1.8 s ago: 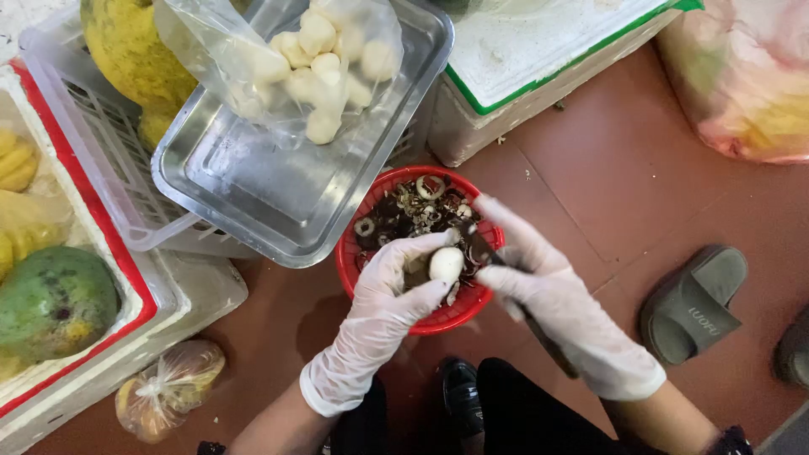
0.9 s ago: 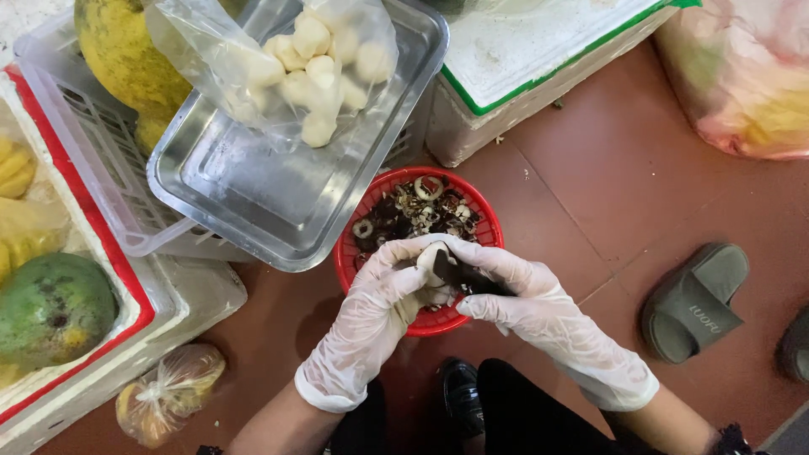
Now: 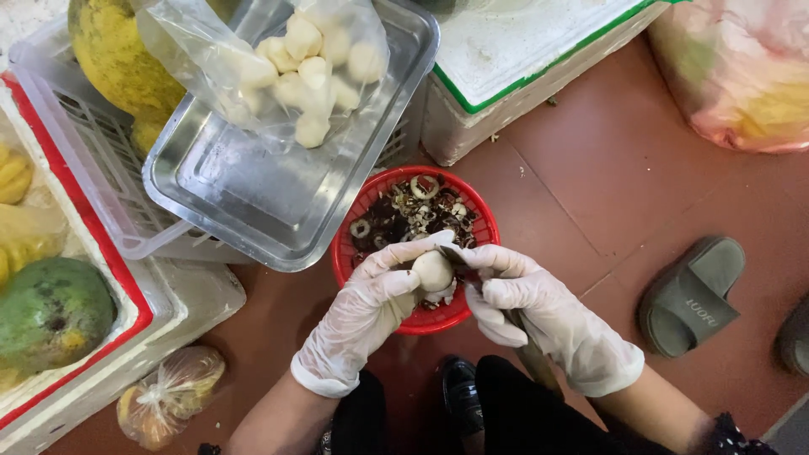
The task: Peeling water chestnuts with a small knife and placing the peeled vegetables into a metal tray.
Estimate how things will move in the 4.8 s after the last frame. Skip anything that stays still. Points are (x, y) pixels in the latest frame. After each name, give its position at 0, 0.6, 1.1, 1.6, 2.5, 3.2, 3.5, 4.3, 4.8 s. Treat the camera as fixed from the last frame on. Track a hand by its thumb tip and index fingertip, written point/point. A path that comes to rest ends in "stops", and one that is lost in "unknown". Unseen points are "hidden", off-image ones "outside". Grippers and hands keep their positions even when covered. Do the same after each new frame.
peeled white water chestnut: (432, 270) (419, 262) (421, 266) (424, 277) (422, 268) (424, 265) (422, 265) (422, 265) (416, 262)
small dark knife: (503, 311) (487, 305) (488, 297) (487, 312) (487, 298) (487, 291) (486, 295) (492, 307) (483, 293)
left hand: (422, 276)/(436, 241) (408, 268)/(430, 234) (423, 268)/(426, 242) (418, 273)/(432, 247) (437, 279)/(433, 240) (428, 284)/(428, 223) (430, 266)/(411, 207) (417, 277)/(413, 205) (420, 265)/(407, 196)
right hand: (483, 293)/(461, 255) (460, 319)/(443, 237) (443, 318)/(435, 253) (450, 322)/(435, 262) (447, 311)/(442, 254) (450, 310)/(444, 254) (444, 312)/(440, 252) (463, 305)/(446, 254) (452, 310)/(442, 244)

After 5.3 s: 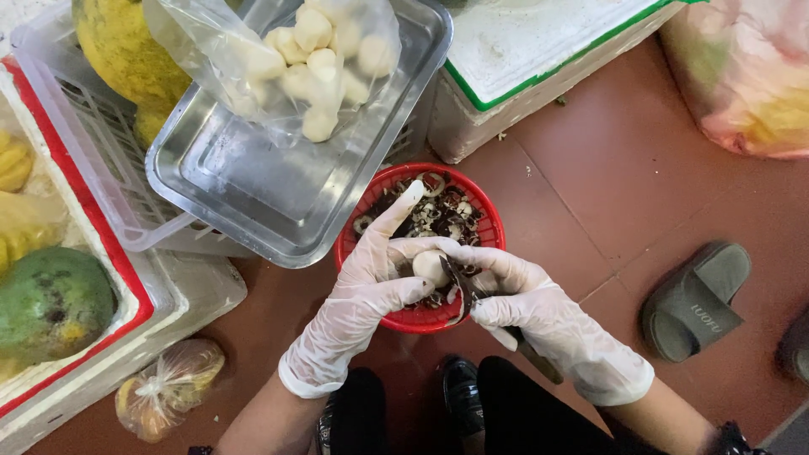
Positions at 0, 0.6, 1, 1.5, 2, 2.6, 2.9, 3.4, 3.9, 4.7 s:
peeled white water chestnut: (430, 267) (430, 258) (432, 264) (433, 265) (430, 265) (429, 264) (437, 269) (416, 251) (419, 243) (425, 248)
small dark knife: (498, 313) (493, 296) (499, 304) (496, 298) (492, 294) (492, 305) (503, 316) (510, 277) (489, 295) (491, 294)
left hand: (428, 287)/(415, 192) (437, 272)/(411, 187) (436, 283)/(414, 187) (433, 288)/(415, 186) (435, 283)/(414, 191) (435, 279)/(404, 185) (441, 281)/(408, 183) (412, 260)/(385, 181) (417, 247)/(426, 213) (422, 252)/(431, 226)
right hand: (471, 318)/(446, 251) (460, 311)/(447, 238) (466, 309)/(446, 248) (466, 317)/(451, 247) (464, 314)/(449, 253) (461, 311)/(445, 254) (483, 297)/(454, 258) (472, 281)/(473, 208) (451, 317)/(442, 227) (453, 315)/(443, 237)

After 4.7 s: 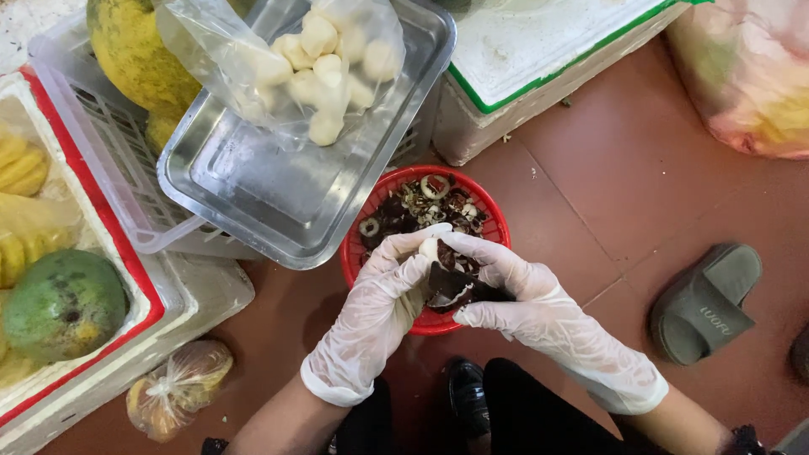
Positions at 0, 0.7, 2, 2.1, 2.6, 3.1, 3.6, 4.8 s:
small dark knife: (494, 296) (515, 313) (499, 310) (501, 312) (512, 315) (502, 314) (488, 293) (501, 316)
right hand: (456, 317)/(446, 239) (486, 301)/(453, 238) (453, 302)/(451, 243) (452, 302)/(449, 246) (478, 286)/(464, 239) (467, 300)/(460, 224) (453, 311)/(450, 232) (469, 298)/(451, 254)

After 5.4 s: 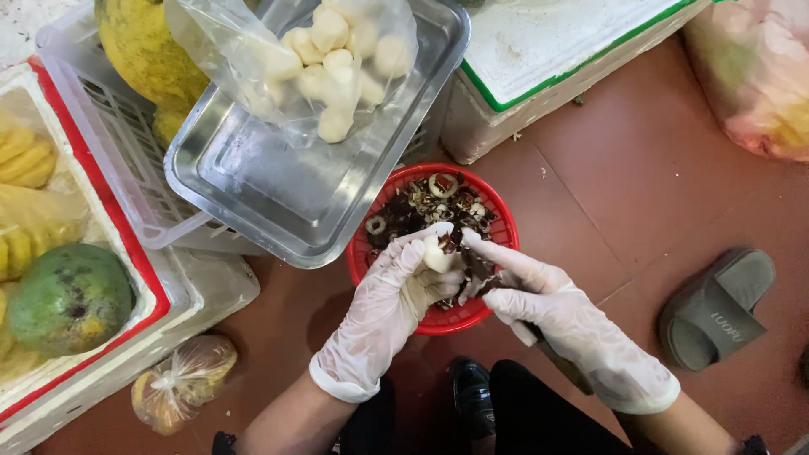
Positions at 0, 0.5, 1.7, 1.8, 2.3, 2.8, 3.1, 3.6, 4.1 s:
small dark knife: (522, 317) (503, 299) (538, 312) (538, 312) (494, 299) (495, 296) (533, 313) (503, 307) (542, 318)
left hand: (425, 243)/(435, 232) (419, 246)/(449, 235) (436, 258)/(446, 230) (437, 257)/(448, 226) (434, 252)/(439, 235) (438, 250)/(438, 241) (438, 252)/(439, 242) (434, 260)/(441, 237) (431, 270)/(436, 233)
right hand: (488, 301)/(479, 240) (477, 319)/(462, 256) (520, 281)/(490, 224) (513, 288)/(496, 228) (461, 322)/(458, 243) (458, 312)/(454, 246) (498, 280)/(493, 218) (468, 325)/(456, 246) (522, 286)/(495, 211)

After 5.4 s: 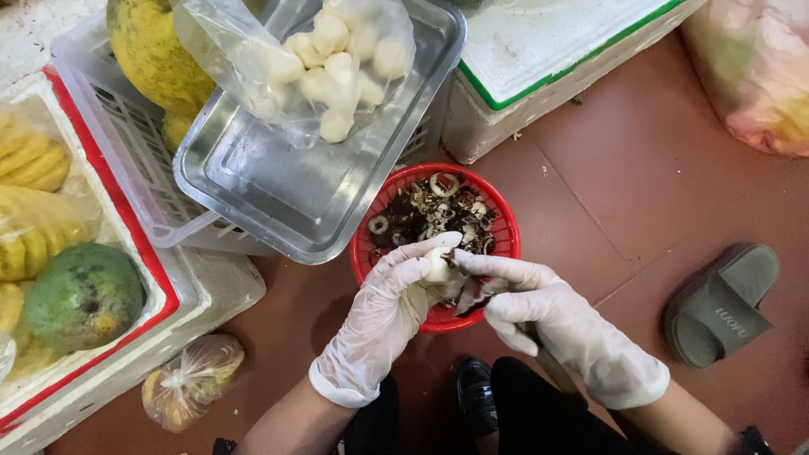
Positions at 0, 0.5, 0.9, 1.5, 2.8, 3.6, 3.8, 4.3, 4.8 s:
small dark knife: (521, 326) (506, 314) (504, 310) (508, 310) (508, 307) (507, 309) (505, 308) (520, 320) (536, 317)
left hand: (426, 264)/(452, 238) (427, 262)/(441, 224) (436, 268)/(443, 223) (444, 266)/(441, 221) (437, 260)/(445, 230) (437, 265)/(448, 246) (438, 263)/(445, 246) (440, 261)/(447, 237) (429, 252)/(449, 228)
right hand: (495, 322)/(454, 261) (475, 317)/(458, 238) (474, 315)/(455, 245) (472, 305)/(458, 254) (477, 315)/(461, 255) (486, 325)/(460, 268) (481, 320)/(459, 263) (482, 304)/(461, 260) (496, 299)/(480, 226)

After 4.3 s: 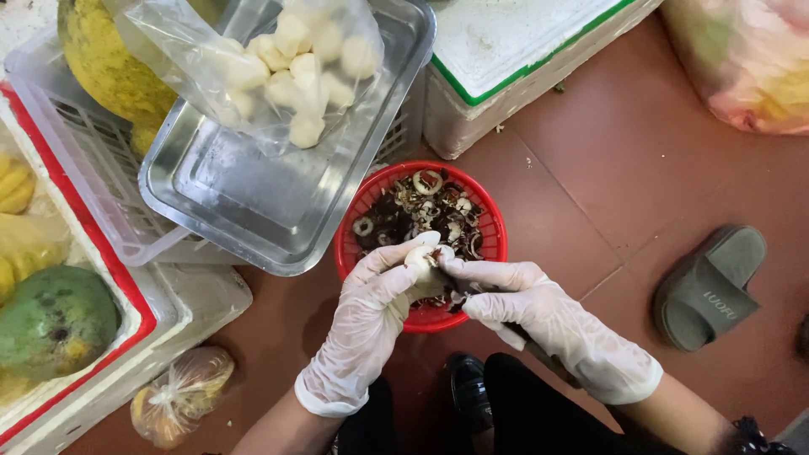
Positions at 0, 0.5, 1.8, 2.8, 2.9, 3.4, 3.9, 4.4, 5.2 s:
small dark knife: (504, 321) (520, 318) (531, 310) (496, 308) (496, 308) (503, 322) (496, 314) (533, 312) (495, 317)
left hand: (420, 265)/(426, 240) (407, 257)/(428, 231) (410, 257)/(418, 245) (405, 265)/(419, 249) (407, 264)/(420, 248) (408, 263)/(427, 243) (408, 262)/(427, 242) (411, 261)/(425, 236) (431, 273)/(421, 221)
right hand: (465, 307)/(443, 261) (478, 301)/(460, 227) (494, 270)/(475, 248) (461, 312)/(442, 255) (464, 313)/(441, 259) (473, 320)/(446, 261) (467, 314)/(443, 263) (500, 274)/(476, 242) (457, 315)/(436, 244)

